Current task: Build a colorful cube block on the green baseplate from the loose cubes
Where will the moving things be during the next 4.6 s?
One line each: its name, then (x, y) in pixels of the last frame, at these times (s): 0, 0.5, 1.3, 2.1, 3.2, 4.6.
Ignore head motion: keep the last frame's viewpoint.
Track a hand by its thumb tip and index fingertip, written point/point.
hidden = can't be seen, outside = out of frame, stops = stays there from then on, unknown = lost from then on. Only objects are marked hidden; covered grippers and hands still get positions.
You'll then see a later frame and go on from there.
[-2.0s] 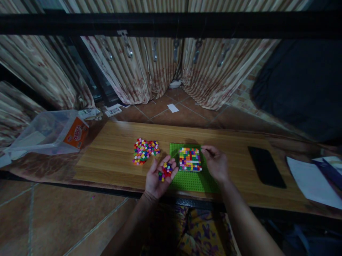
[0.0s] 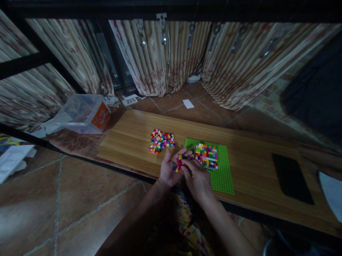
small red cube: hidden hidden (226, 158) (216, 147) (216, 146) hidden
left hand: (170, 149)/(186, 150) (173, 150)/(186, 150) (176, 151)/(186, 150) (176, 151)/(186, 150) (177, 151)/(187, 151) (170, 148)/(186, 150)
right hand: (184, 167)/(179, 162) (179, 163)/(176, 160) (225, 161)/(226, 154) (220, 148)/(215, 148) (216, 147)/(215, 144) (182, 168)/(177, 164)

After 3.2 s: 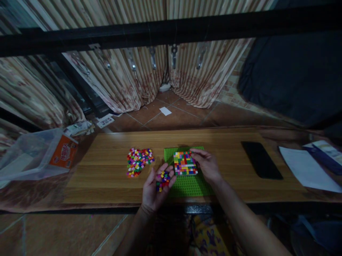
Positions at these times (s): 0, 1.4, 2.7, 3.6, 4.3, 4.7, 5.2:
left hand: (156, 168)/(166, 165) (148, 168)/(165, 164) stops
right hand: (191, 154)/(190, 151) (165, 186)/(160, 183) (169, 174)/(163, 172) (189, 155)/(188, 155) (187, 156)/(188, 151) (191, 157)/(192, 151) (169, 183)/(165, 181)

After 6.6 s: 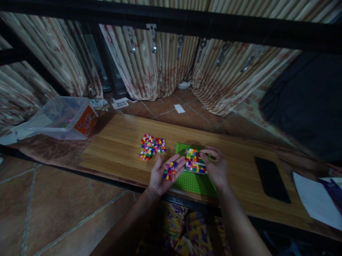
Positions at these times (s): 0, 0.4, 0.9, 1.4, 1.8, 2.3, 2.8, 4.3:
right hand: (202, 153)/(200, 152) (200, 153)/(200, 149) (201, 153)/(201, 149) (189, 170)/(184, 167) (177, 168)/(174, 163) (176, 166)/(173, 166) (203, 155)/(200, 153) (197, 149)/(194, 150)

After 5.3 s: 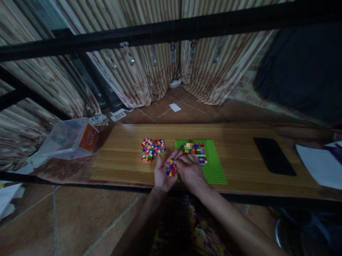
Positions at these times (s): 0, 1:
right hand: (177, 166)/(173, 165) (194, 153)/(190, 150)

